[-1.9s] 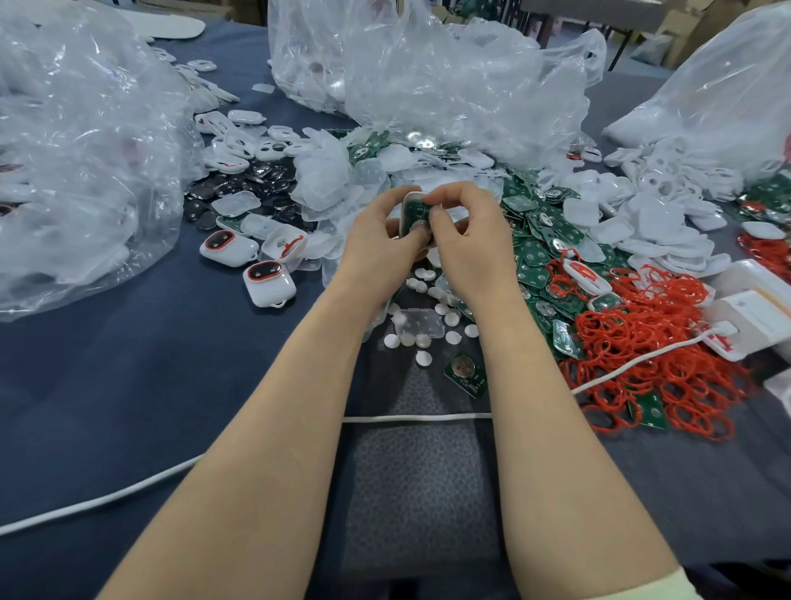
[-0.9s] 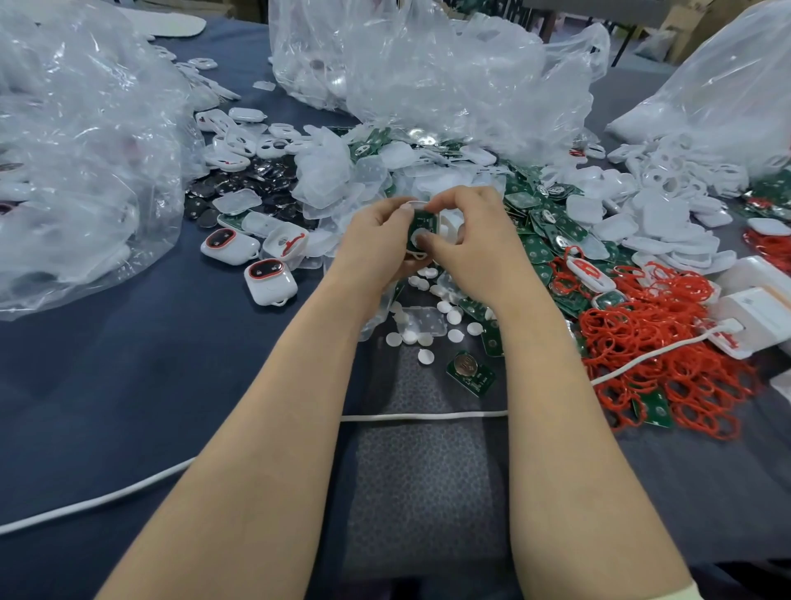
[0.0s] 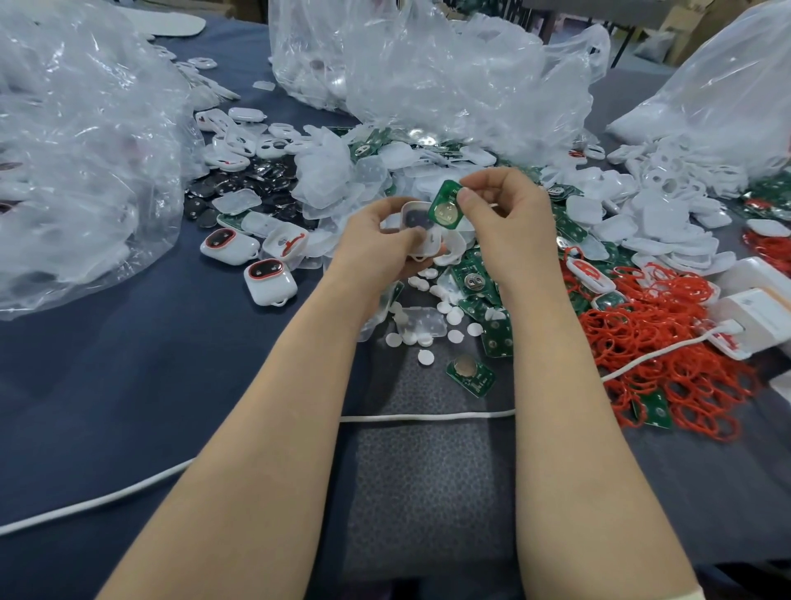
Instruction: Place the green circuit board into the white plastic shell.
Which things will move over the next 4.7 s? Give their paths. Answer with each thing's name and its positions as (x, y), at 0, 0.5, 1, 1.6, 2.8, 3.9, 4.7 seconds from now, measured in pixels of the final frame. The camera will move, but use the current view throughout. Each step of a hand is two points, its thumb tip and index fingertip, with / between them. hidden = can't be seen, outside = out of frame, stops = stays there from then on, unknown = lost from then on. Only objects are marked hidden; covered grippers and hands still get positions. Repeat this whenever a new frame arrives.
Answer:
green circuit board: (447, 205) (427, 225) (425, 227) (424, 227) (422, 228) (422, 218) (423, 216)
left hand: (423, 233)/(423, 205) (407, 204)/(430, 212) (398, 194)/(429, 209) (396, 192)/(429, 211) (393, 192)/(426, 210) (423, 227)/(431, 201) (432, 225)/(431, 200)
right hand: (459, 189)/(460, 180) (440, 206)/(435, 200) (437, 209)/(429, 204) (435, 208)/(427, 204) (432, 213)/(426, 207) (432, 204)/(435, 207) (437, 199)/(434, 202)

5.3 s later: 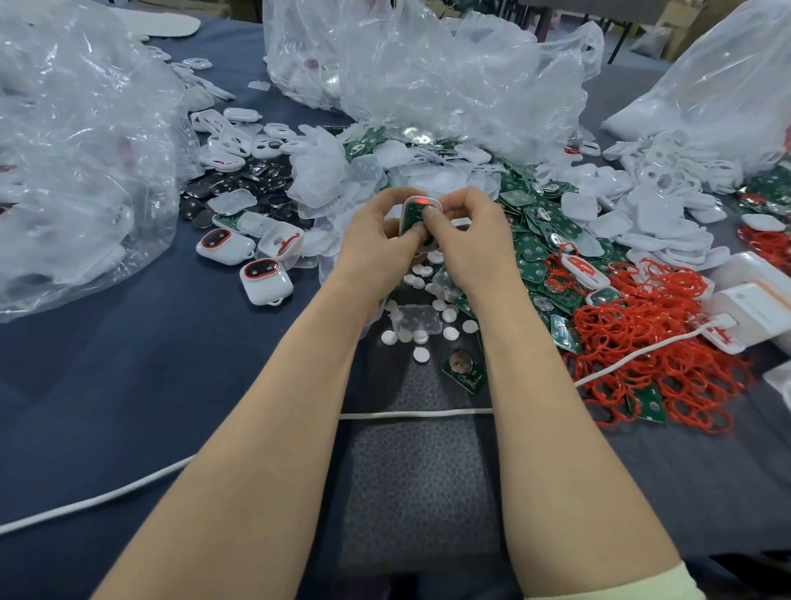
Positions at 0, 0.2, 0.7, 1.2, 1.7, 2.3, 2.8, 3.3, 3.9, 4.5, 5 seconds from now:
white plastic shell: (420, 219) (420, 216) (423, 216) (418, 217) (457, 191) (551, 180) (489, 178) (496, 185) (426, 186) (388, 213) (389, 211)
green circuit board: (419, 216) (417, 215) (422, 214) (417, 216) (457, 188) (550, 178) (488, 175) (495, 182) (425, 184) (386, 211) (387, 208)
white plastic back cover: hidden hidden hidden hidden hidden hidden hidden hidden (485, 156) (420, 183) (420, 184)
left hand: (424, 230)/(428, 202) (422, 230)/(428, 200) (415, 236)/(436, 202) (416, 228)/(427, 197) (459, 195)/(457, 167) (559, 188)/(553, 169) (496, 181)/(489, 162) (505, 189)/(500, 171) (430, 188)/(426, 171) (392, 213)/(389, 195) (393, 213)/(387, 188)
right hand: (428, 205)/(432, 208) (424, 206)/(423, 204) (423, 209)/(418, 205) (418, 209)/(418, 201) (520, 183)/(513, 175) (569, 206)/(566, 208) (566, 207)/(579, 209) (552, 211)/(559, 200) (480, 155)/(482, 137) (430, 203)/(426, 172) (434, 196)/(432, 173)

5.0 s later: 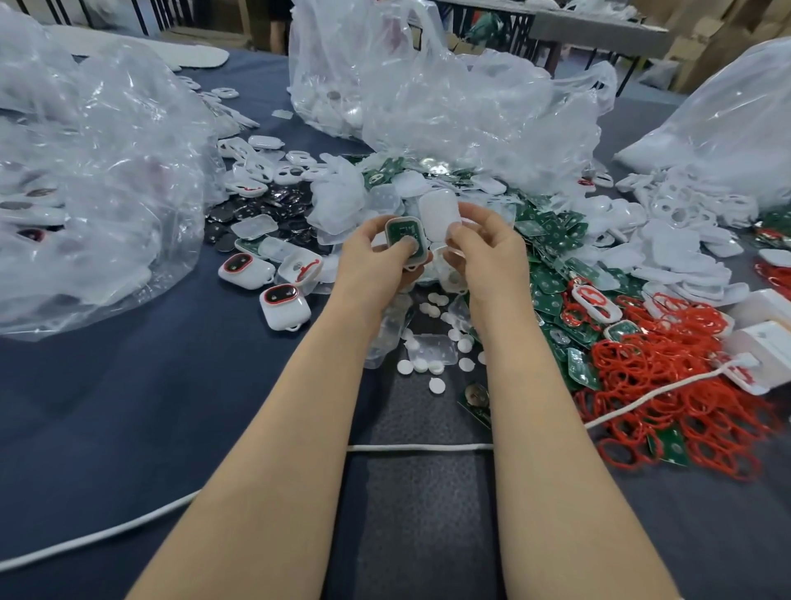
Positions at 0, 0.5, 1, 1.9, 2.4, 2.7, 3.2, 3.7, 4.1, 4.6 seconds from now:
white plastic shell: (407, 240) (407, 241) (410, 243) (425, 257) (425, 249) (426, 245) (429, 243) (417, 227) (417, 235) (428, 223)
white plastic back cover: (439, 215) (451, 212) (438, 223) (431, 255) (428, 246) (430, 244) (432, 241) (418, 223) (418, 232) (429, 221)
white plastic back cover: hidden hidden (460, 252) (463, 244) (465, 239) (465, 236) hidden hidden hidden hidden
left hand: (411, 242)/(406, 218) (411, 240)/(409, 220) (381, 223)/(404, 230) (412, 240)/(432, 243) (411, 233)/(428, 223) (425, 234)/(433, 220) (422, 234)/(424, 214) (404, 223)/(404, 206) (407, 228)/(410, 213) (410, 236)/(417, 226)
right hand: (451, 227)/(451, 205) (463, 220)/(462, 202) (460, 213)/(452, 200) (440, 225)/(420, 223) (441, 217)/(430, 220) (442, 215)/(434, 221) (443, 222)/(426, 225) (419, 230)/(405, 234) (426, 218)/(412, 215) (438, 217)/(430, 219)

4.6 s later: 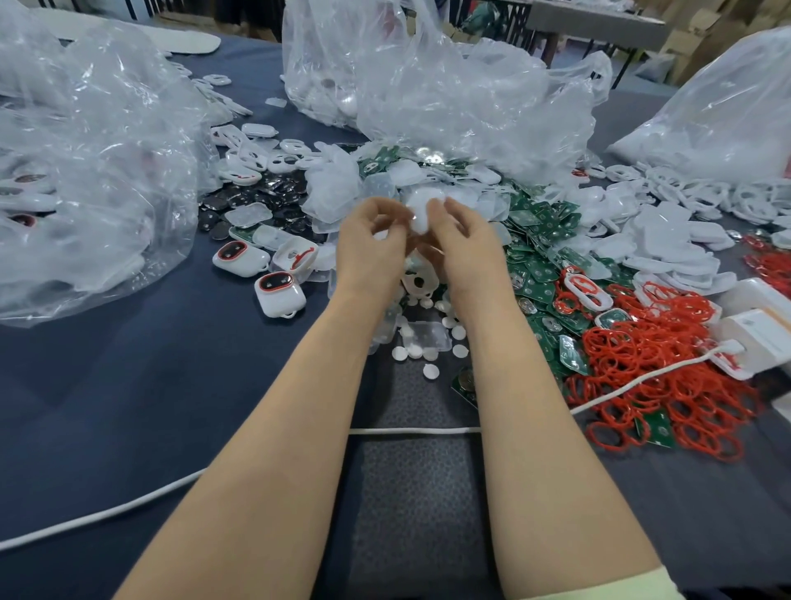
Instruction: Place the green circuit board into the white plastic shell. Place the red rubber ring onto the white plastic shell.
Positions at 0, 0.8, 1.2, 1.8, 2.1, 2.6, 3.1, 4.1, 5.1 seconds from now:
white plastic shell: (423, 213) (416, 211) (415, 220) (421, 230) (421, 232) (234, 134) hidden hidden hidden
white plastic back cover: hidden hidden hidden hidden hidden (286, 136) (355, 178) (459, 241) hidden
white plastic shell: (419, 278) (419, 278) (419, 278) (419, 278) (419, 278) (419, 278) (419, 278) (401, 251) (433, 234)
left hand: (404, 225)/(412, 215) (398, 209)/(401, 204) (402, 214)/(403, 210) (412, 221)/(412, 218) (412, 220)/(415, 217) (184, 92)/(185, 86) outside (377, 190)/(388, 194) (432, 216)/(424, 207)
right hand: (433, 206)/(425, 209) (403, 222)/(410, 218) (415, 220)/(406, 224) (420, 220)/(416, 221) (421, 223)/(415, 221) (230, 125)/(243, 122) (91, 187)/(112, 162) (419, 230)/(443, 208) (555, 236)/(556, 228)

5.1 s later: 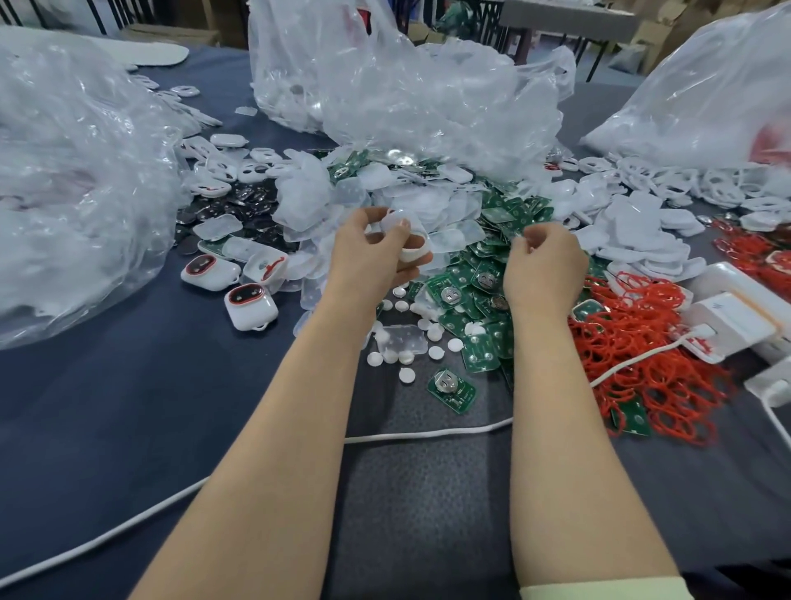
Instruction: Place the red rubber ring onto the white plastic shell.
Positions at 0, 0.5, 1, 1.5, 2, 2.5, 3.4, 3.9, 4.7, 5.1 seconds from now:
white plastic back cover: hidden hidden hidden hidden hidden hidden (432, 249) hidden hidden (458, 227)
white plastic shell: (405, 236) (399, 236) (402, 226) (405, 222) (413, 216) (420, 206) (408, 208) (416, 212) stops
red rubber ring: hidden (447, 223) (431, 219) (434, 239) (416, 226) (425, 220) (413, 217) (414, 224) (415, 234) (373, 216)
left hand: (402, 219)/(394, 210) (400, 222)/(395, 219) (385, 226)/(390, 223) (392, 229)/(391, 222) (402, 220)/(400, 217) (416, 217)/(413, 210) (401, 212)/(401, 212) (399, 213)/(400, 215) (400, 216)/(402, 214) (411, 187)/(417, 204)
right hand: (527, 232)/(528, 224) (461, 199)/(448, 212) (435, 207)/(426, 212) (435, 219)/(429, 210) (428, 215)/(421, 218) (434, 219)/(435, 216) (422, 211)/(415, 216) (424, 220)/(413, 222) (420, 217)/(428, 219) (421, 209)/(422, 212)

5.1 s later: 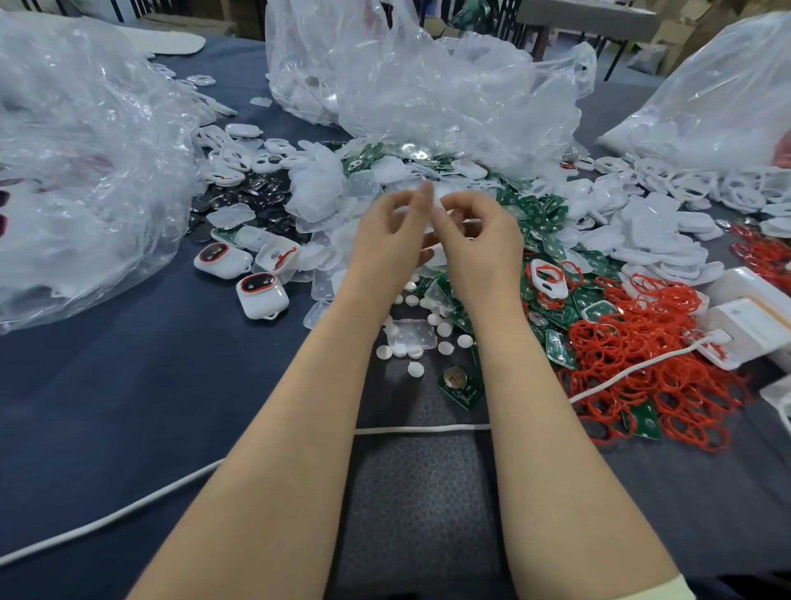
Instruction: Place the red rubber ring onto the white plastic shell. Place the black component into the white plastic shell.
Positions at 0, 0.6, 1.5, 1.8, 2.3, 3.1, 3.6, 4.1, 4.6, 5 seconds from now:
white plastic back cover: (471, 223) hidden hidden (294, 188) hidden hidden hidden hidden hidden hidden
white plastic shell: (431, 208) (322, 188) (164, 182) (192, 186) (245, 194) (231, 195) (225, 186) (399, 221) (414, 234) (419, 229)
red rubber ring: (385, 209) (320, 178) hidden hidden hidden (226, 183) (222, 176) (396, 212) hidden hidden
black oval component: hidden hidden hidden hidden hidden (298, 240) (292, 216) (417, 212) stops
translucent plastic insert: (231, 215) (231, 215) (255, 214) (264, 214) hidden hidden hidden (250, 215) stops
left hand: (424, 180)/(430, 198) (313, 181)/(309, 177) (172, 174)/(172, 164) (195, 172)/(196, 167) (246, 185)/(253, 180) (226, 187)/(237, 175) (221, 177)/(240, 166) (393, 209)/(402, 207) (407, 234)/(426, 224) (413, 229)/(423, 211)
right hand: (433, 203)/(435, 206) (379, 199)/(373, 162) (261, 209)/(263, 207) (270, 201)/(272, 194) (315, 187)/(317, 182) (304, 217)/(305, 218) (300, 215)/(299, 210) (429, 215)/(430, 209) stops

